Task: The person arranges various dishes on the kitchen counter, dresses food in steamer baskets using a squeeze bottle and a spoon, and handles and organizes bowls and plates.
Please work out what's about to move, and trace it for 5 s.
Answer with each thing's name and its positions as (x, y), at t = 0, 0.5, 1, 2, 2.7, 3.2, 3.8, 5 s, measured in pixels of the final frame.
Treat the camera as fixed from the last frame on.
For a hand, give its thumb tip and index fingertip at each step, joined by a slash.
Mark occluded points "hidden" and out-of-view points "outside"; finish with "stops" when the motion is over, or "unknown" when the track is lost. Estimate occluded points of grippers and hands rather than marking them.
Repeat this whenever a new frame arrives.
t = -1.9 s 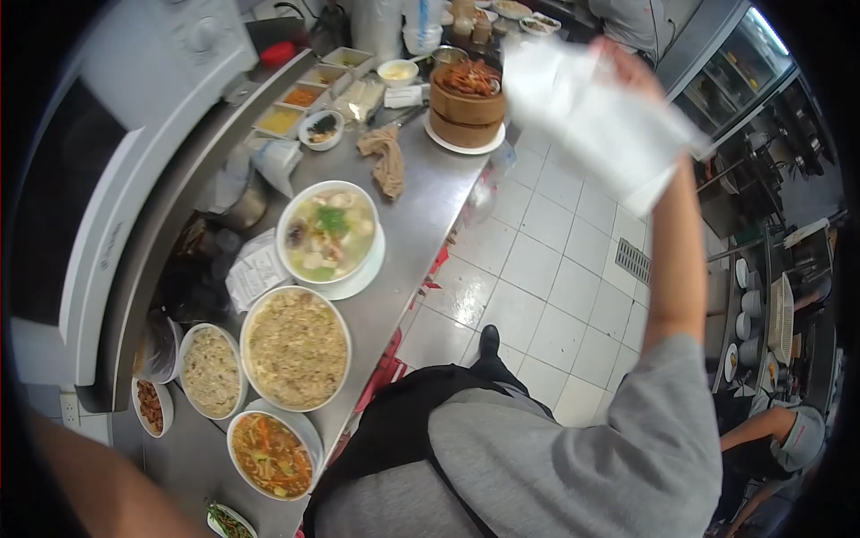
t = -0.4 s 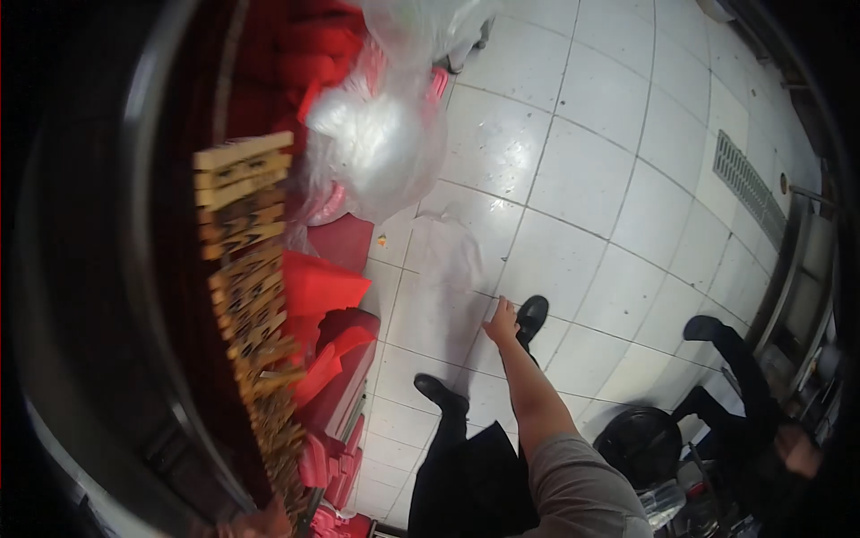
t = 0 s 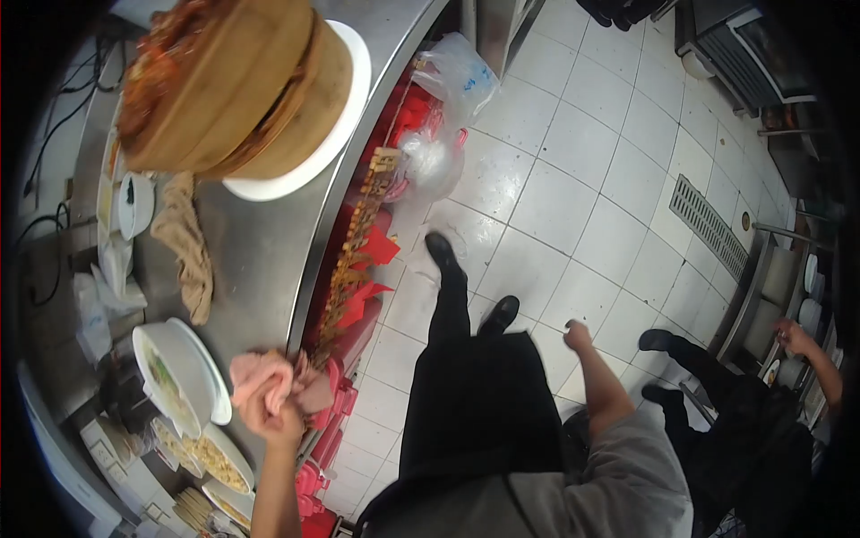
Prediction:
pink cloth: (275, 382) (283, 390) (283, 386) (291, 394) (288, 381) (292, 387) (289, 399) (347, 293)
left hand: (280, 395)/(273, 378) (283, 395)/(279, 375) (283, 396)/(279, 378) (281, 396)/(279, 380) (279, 392)/(278, 376) (282, 393)/(282, 378) (286, 402)/(288, 395) (261, 328)/(286, 313)
right hand: (566, 333)/(563, 325) (606, 422)/(604, 420) (618, 360)/(615, 354) (632, 406)/(629, 402) (619, 261)/(616, 252) (613, 375)/(610, 367) (647, 366)/(644, 358) (677, 20)/(669, 18)

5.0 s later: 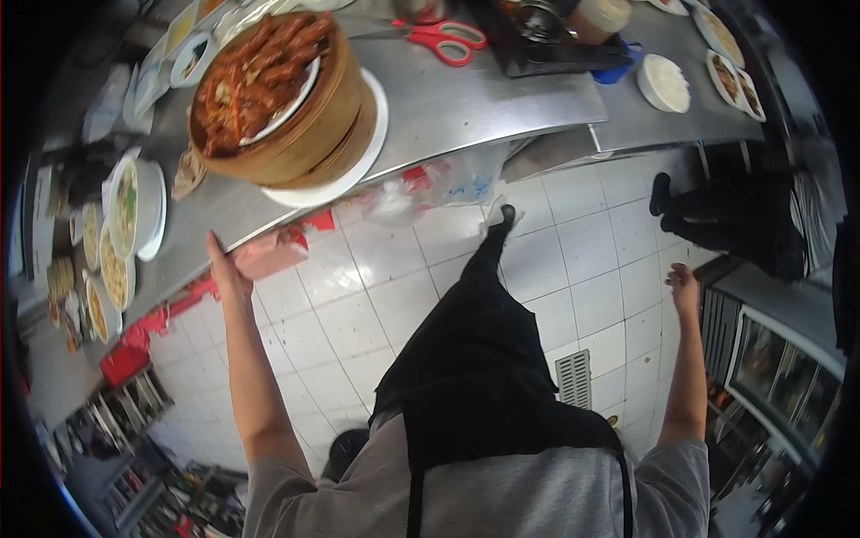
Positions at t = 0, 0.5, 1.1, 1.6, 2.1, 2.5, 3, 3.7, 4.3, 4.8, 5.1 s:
pink cloth: (270, 253) (260, 263) (257, 260) (255, 261) (254, 260) (254, 261) (166, 280) (174, 191) stops
left hand: (209, 233)/(230, 227) (209, 237)/(232, 233) (204, 239)/(224, 236) (202, 242)/(224, 236) (205, 243)/(225, 239) (205, 247)/(215, 243) (144, 259)/(147, 243) (284, 194)/(215, 127) (303, 212)/(248, 140) (297, 198)/(237, 124) (277, 206)/(198, 143)
right hand: (673, 281)/(670, 273) (592, 384)/(589, 379) (574, 314)/(569, 310) (561, 252)/(556, 246) (574, 274)/(570, 270) (525, 251)/(517, 242) (419, 212)/(407, 197) (323, 136)/(309, 13) (356, 116)/(323, 22) outside outside

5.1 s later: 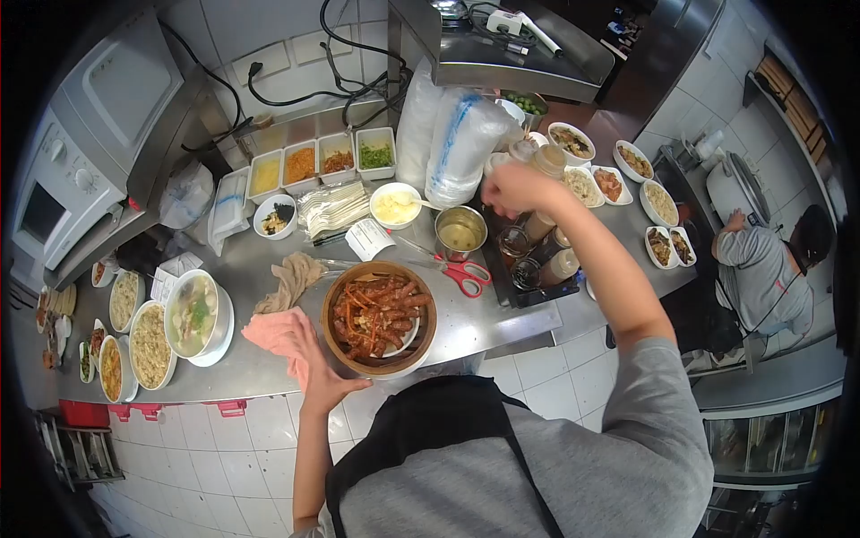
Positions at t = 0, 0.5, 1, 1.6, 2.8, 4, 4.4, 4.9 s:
pink cloth: (279, 338) (271, 321) (300, 367) (283, 367) stops
metal tongs: (341, 265) (341, 265) (341, 265) (341, 269) (385, 303) (405, 298) (390, 342) (357, 352)
left hand: (373, 381)/(312, 319) (279, 327)/(278, 322) (286, 356)/(288, 351) (360, 386)/(313, 340) (344, 397)/(303, 363) (327, 340)/(294, 294) (336, 321)/(340, 261) (301, 361)/(277, 322)
right hand: (495, 202)/(491, 204) (489, 230)/(485, 230) (423, 270)/(421, 266) (355, 272)/(351, 262) (399, 306)/(379, 299) (429, 307)/(416, 288) (421, 337)/(403, 316) (389, 348)/(384, 342)

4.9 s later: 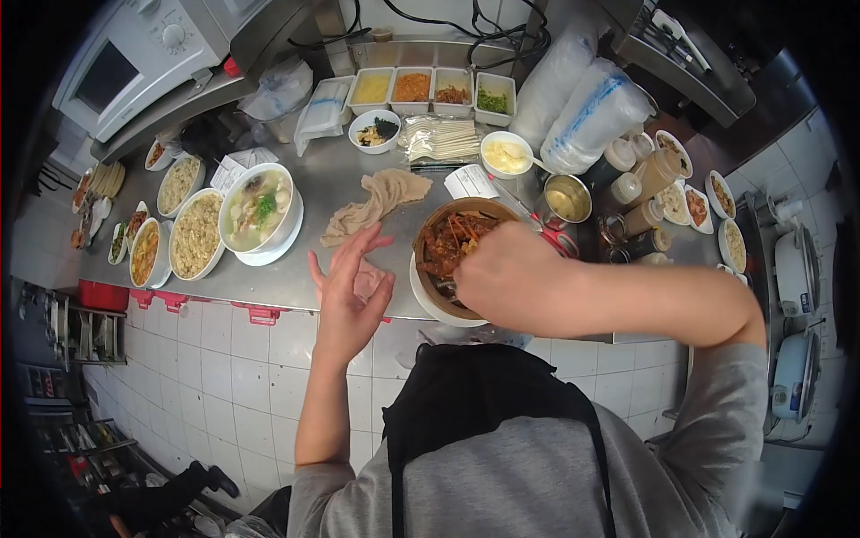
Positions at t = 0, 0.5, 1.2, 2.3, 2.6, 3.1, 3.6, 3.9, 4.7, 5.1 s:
bamboo steamer heaped with chicken feet: (466, 256) (466, 256) (466, 256) (476, 257) (475, 258) (386, 239) (333, 295) (349, 281) (370, 283) (377, 282)
metal tongs: (454, 286) (490, 267) (532, 244) (533, 243) (567, 230) (563, 259) (572, 207) (569, 202) (575, 207) (575, 207)
left hand: (390, 280)/(380, 229) (354, 308)/(340, 274) (467, 324)/(405, 251) (455, 299)/(422, 267) (457, 300)/(431, 262) (347, 293)/(335, 252) (311, 342)/(300, 309) (324, 325)/(314, 291) (340, 327)/(330, 292) (345, 327)/(334, 292)
right hand: (503, 292)/(497, 284) (470, 282)/(464, 275) (559, 263)/(537, 236) (560, 257)/(546, 232) (580, 253)/(575, 222) (575, 274)/(571, 251) (592, 225)/(589, 203) (586, 204)/(596, 202) (650, 276)/(640, 275) (662, 292)/(653, 286)

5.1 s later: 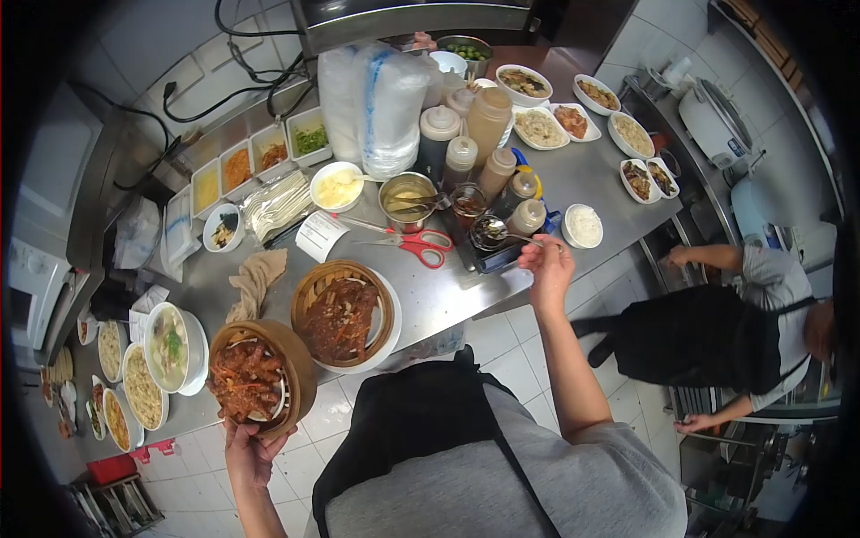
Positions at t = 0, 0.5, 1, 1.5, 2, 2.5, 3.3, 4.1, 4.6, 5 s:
bamboo steamer heaped with chicken feet: (261, 378) (257, 388) (262, 387) (269, 387) (277, 375) (284, 374) (267, 415) (262, 411) (262, 379) (259, 366)
metal spoon: (511, 235) (374, 296) (343, 301) (249, 390) (262, 387) (503, 226) hidden hidden hidden hidden
slim squeeze bottle of dark sauce: (460, 161) (460, 161) (460, 161) (460, 161) (460, 161) (460, 161) hidden (446, 121) (458, 244) (447, 294)
left hand: (255, 427)/(240, 398) (256, 435)/(240, 407) (259, 437)/(241, 407) (262, 435)/(240, 400) (267, 426)/(244, 387) (269, 427)/(252, 390) (269, 458)/(245, 427) (267, 455)/(242, 427) (260, 430)/(240, 396) (253, 420)/(235, 381)
right hand: (548, 237)/(536, 236) (414, 271)/(401, 281) (372, 283)/(364, 289) (288, 391)/(275, 382) (317, 391)/(297, 385) (519, 218)/(516, 219) (428, 123)/(442, 100) (422, 120)/(445, 81) (462, 255)/(493, 197) (442, 313)/(463, 268)

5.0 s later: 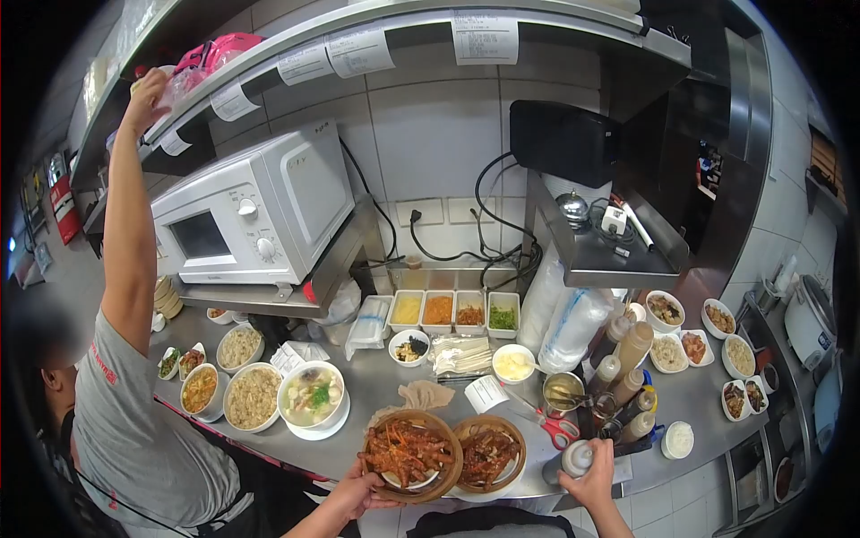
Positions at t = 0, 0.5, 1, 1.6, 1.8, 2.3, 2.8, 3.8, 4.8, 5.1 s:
bamboo steamer heaped with chicken feet: (411, 456) (424, 451) (450, 449) (423, 451) (385, 448) (393, 457) (418, 461) (422, 445) (491, 448) (491, 448)
slim squeeze bottle of dark sauce: (570, 464) (571, 438) (517, 437) (532, 412) (538, 439) (556, 400) (615, 338) (599, 359) stops
wide squeeze bottle of black sauce: hidden hidden hidden hidden hidden hidden hidden (640, 362) (647, 398) (678, 405)
left hand: (379, 486)/(376, 454) (390, 478)/(387, 445) (415, 470)/(412, 437) (386, 476)/(384, 446) (353, 474)/(350, 445) (357, 483)/(355, 453) (378, 486)/(376, 456) (388, 472)/(384, 443) (434, 452)/(428, 421) (597, 373)/(594, 350)
right hand: (564, 474)/(592, 447) (549, 460)/(574, 420) (530, 457)/(505, 415) (543, 443)/(531, 397) (549, 459)/(532, 421) (558, 434)/(555, 388) (601, 346)/(630, 309) (630, 374)/(662, 335) (637, 412)/(666, 370) (671, 420)/(698, 377)

